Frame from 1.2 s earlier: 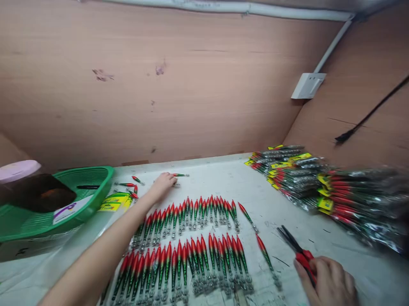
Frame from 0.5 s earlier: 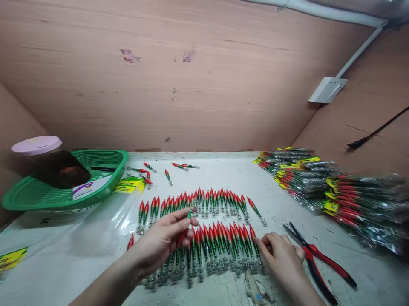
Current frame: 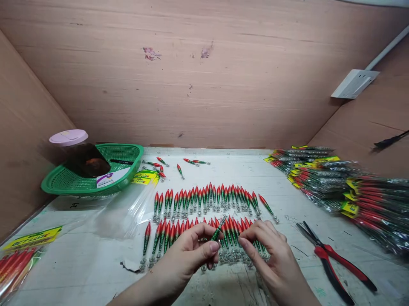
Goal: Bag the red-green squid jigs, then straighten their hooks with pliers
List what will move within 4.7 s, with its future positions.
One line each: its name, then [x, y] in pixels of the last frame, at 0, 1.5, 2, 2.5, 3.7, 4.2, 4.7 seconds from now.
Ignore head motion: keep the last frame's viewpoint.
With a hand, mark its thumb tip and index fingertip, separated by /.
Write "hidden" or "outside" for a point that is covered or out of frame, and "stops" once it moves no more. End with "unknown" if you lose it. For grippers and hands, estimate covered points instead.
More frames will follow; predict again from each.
red and black pliers: [323, 250] hidden hidden hidden hidden hidden [344, 254]
red-green squid jig: [217, 234] [215, 217] [229, 234] [229, 243] [201, 175] [240, 207] [258, 236]
left hand: [223, 243]/[219, 239] [220, 219]/[220, 218] [234, 240]/[237, 240] [229, 249]/[236, 242] [202, 176]/[206, 175] [247, 210]/[240, 211] [271, 244]/[263, 248]

